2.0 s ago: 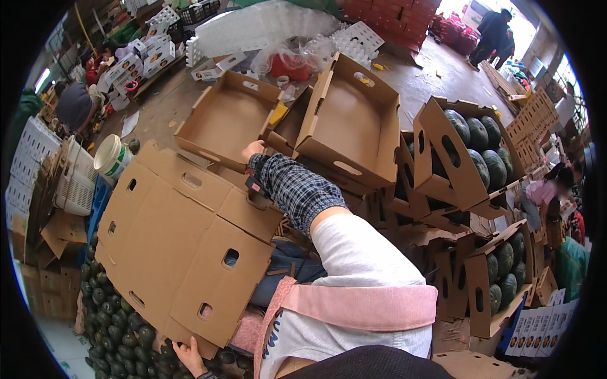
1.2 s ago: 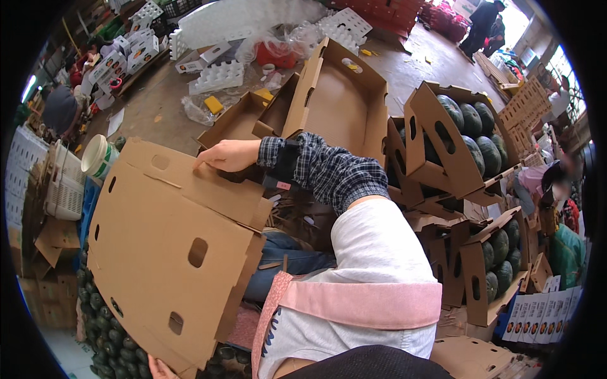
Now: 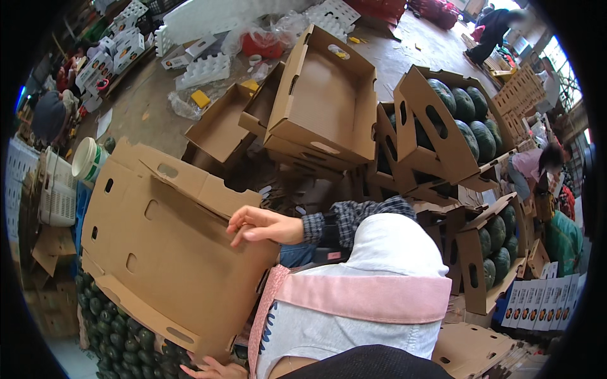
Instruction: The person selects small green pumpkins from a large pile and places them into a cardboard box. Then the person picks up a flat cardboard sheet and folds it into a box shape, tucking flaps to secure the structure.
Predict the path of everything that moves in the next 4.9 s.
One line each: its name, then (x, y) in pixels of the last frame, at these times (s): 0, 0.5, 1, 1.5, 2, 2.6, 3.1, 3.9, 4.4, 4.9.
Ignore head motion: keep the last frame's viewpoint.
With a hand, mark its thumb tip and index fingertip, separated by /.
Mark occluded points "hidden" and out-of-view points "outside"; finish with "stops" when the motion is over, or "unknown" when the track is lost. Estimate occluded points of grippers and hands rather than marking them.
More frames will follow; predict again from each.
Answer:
brown cardboard box sheet: (180, 261) (181, 272) (192, 280) (208, 283) (215, 280) (223, 278) (230, 283) (135, 129) (208, 124) (208, 124)
brown cardboard box sheet: (119, 189) (119, 189) (119, 189) (119, 189) (119, 189) (119, 189) (119, 189) (119, 189) (121, 289) (86, 373)
left hand: (199, 349)/(179, 347) (253, 341)/(241, 325) (161, 347)/(144, 347) (156, 341)/(162, 325) (147, 335)/(145, 329) (159, 358)/(146, 343) (186, 333)/(156, 305) (167, 334)/(150, 332) (178, 328)/(172, 323) (137, 357)/(123, 350)
right hand: (249, 239)/(235, 237) (260, 273)/(252, 269) (189, 237)/(178, 219) (167, 224)/(159, 211) (167, 198)/(178, 213) (178, 182)/(181, 196) (204, 230)/(182, 221) (189, 134)/(190, 130) (198, 166)/(217, 164) (208, 146)/(182, 146)

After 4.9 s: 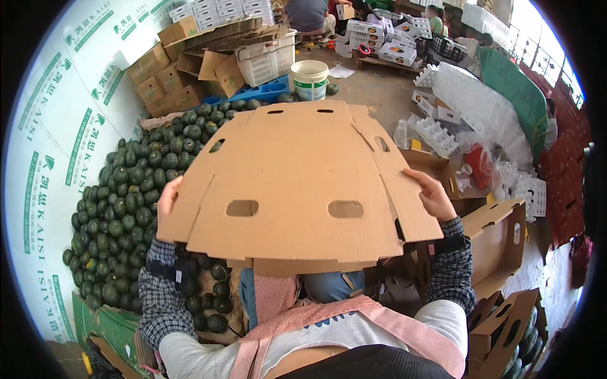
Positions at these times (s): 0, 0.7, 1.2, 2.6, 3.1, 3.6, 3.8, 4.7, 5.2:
brown cardboard box sheet: (299, 175) (297, 228) (292, 222) (310, 256) (307, 257) (309, 259) (309, 256) (385, 143) (385, 143)
brown cardboard box sheet: hidden (298, 171) (298, 171) (298, 171) (298, 171) (298, 171) (298, 171) (305, 195) (306, 187)
left hand: (191, 193)/(189, 177) (216, 318)/(240, 292) (252, 262)/(241, 241) (246, 207)/(237, 187) (238, 224)/(242, 216) (260, 225)/(275, 196) (262, 209)/(269, 176) (239, 210)/(228, 201) (230, 206)/(226, 198)
right hand: (417, 192)/(408, 171) (408, 282)/(382, 285) (368, 252)/(379, 230) (374, 187)/(365, 195) (392, 192)/(374, 194) (339, 213)/(339, 198) (344, 200)/(343, 192) (386, 204)/(401, 209) (381, 209)/(392, 215)

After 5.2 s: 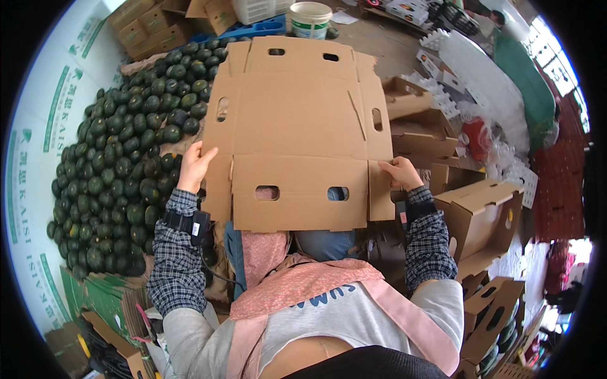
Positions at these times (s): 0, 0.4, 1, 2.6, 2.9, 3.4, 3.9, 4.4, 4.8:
brown cardboard box sheet: (302, 131) (300, 141) (298, 174) (293, 191) (293, 194) (297, 194) (292, 194) (299, 200) (298, 200)
left hand: (215, 150)/(211, 141) (225, 173)/(216, 150) (174, 161)/(179, 149) (260, 280)/(279, 266) (261, 252)/(271, 219) (232, 170)/(228, 138) (211, 194)/(207, 149) (197, 166)/(234, 161) (211, 162)/(211, 145)
right hand: (378, 163)/(388, 171) (378, 171)/(380, 150) (446, 147)/(441, 150) (349, 265)/(336, 252) (354, 186)/(354, 175) (356, 159)/(359, 149) (420, 146)/(428, 135) (385, 129)/(367, 121) (375, 134)/(362, 153)

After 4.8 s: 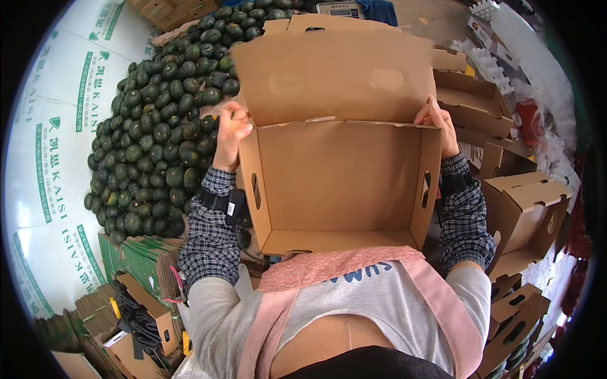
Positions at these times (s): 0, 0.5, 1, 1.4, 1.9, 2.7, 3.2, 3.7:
brown cardboard box sheet: (340, 175) (366, 189) (356, 191) (485, 48) (456, 94) stops
brown cardboard box sheet: (327, 22) (327, 22) (327, 22) (341, 122) (331, 126) (288, 126) (311, 196) (314, 195)
left hand: (248, 124)/(249, 106) (277, 168)/(277, 127) (295, 115)/(304, 86) (254, 133)/(243, 120) (247, 133)/(231, 114) (176, 133)/(192, 109) (210, 167)/(218, 157) (238, 196)/(232, 181)
right hand: (430, 101)/(415, 121) (399, 154)/(400, 125) (393, 124)/(392, 115) (498, 90)/(504, 89) (423, 140)/(443, 114) (507, 121)/(490, 108) (483, 148)/(479, 156) (471, 166)/(466, 172)

